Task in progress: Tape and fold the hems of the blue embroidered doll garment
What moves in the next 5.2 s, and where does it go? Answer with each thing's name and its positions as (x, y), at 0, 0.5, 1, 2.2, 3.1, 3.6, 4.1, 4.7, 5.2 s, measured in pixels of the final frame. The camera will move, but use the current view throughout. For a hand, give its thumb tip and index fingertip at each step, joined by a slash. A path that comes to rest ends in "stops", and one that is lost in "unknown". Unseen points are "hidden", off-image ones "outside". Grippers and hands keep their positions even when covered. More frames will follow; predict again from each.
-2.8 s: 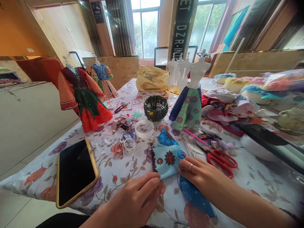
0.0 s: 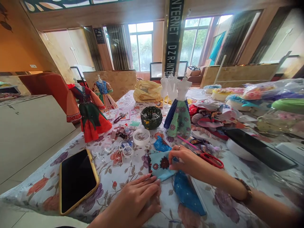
blue embroidered doll garment: (166, 165) (168, 165) (169, 163) (172, 158) (167, 164) (164, 164) (165, 164) (164, 163) (163, 163)
left hand: (160, 207)/(164, 194) (159, 198)/(167, 188) (181, 196)/(181, 176) (143, 149)/(149, 146) (152, 154)/(145, 151) (150, 152)/(145, 148) (150, 150)/(145, 147) (147, 150)/(144, 148) (148, 151)/(143, 146)
right hand: (170, 168)/(170, 166) (175, 147)/(172, 150) (175, 152)/(169, 151) (185, 142)/(184, 149) (181, 151)/(177, 146) (165, 201)/(159, 175) (161, 192)/(163, 184) (169, 175)/(169, 180) (173, 168)/(166, 170)

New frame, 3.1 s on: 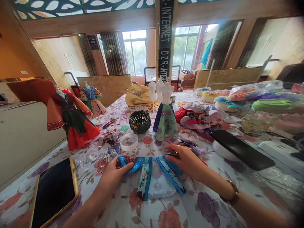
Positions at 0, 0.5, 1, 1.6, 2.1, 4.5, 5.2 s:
left hand: (136, 161)/(130, 158) (133, 159)/(130, 155) (134, 157)/(131, 153) (132, 157)/(130, 154) (132, 158)/(128, 152) (148, 195)/(152, 196) (151, 157)/(151, 156)
right hand: (166, 156)/(162, 151) (147, 212)/(143, 183) (143, 202)/(146, 193) (152, 183)/(153, 188) (157, 174)/(151, 177) (172, 204)/(162, 197) (156, 178)/(155, 187)

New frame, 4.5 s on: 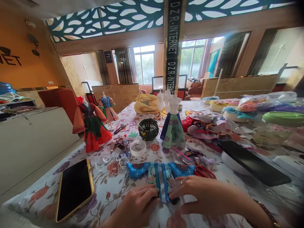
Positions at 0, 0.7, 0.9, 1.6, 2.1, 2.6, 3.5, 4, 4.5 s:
left hand: (157, 198)/(161, 199) (159, 163)/(159, 162) (159, 164)/(157, 164) (159, 159)/(158, 162) (166, 163)/(165, 164) (166, 163)/(166, 165) (164, 162)/(165, 165) (142, 148)/(142, 150) (71, 195)/(80, 184)
right hand: (180, 209)/(171, 201) (164, 183)/(164, 192) (161, 186)/(160, 191) (166, 190)/(164, 195) (168, 197)/(168, 192) (169, 193)/(168, 201) (165, 196)/(161, 204) (164, 207)/(163, 217) (160, 208)/(164, 217)

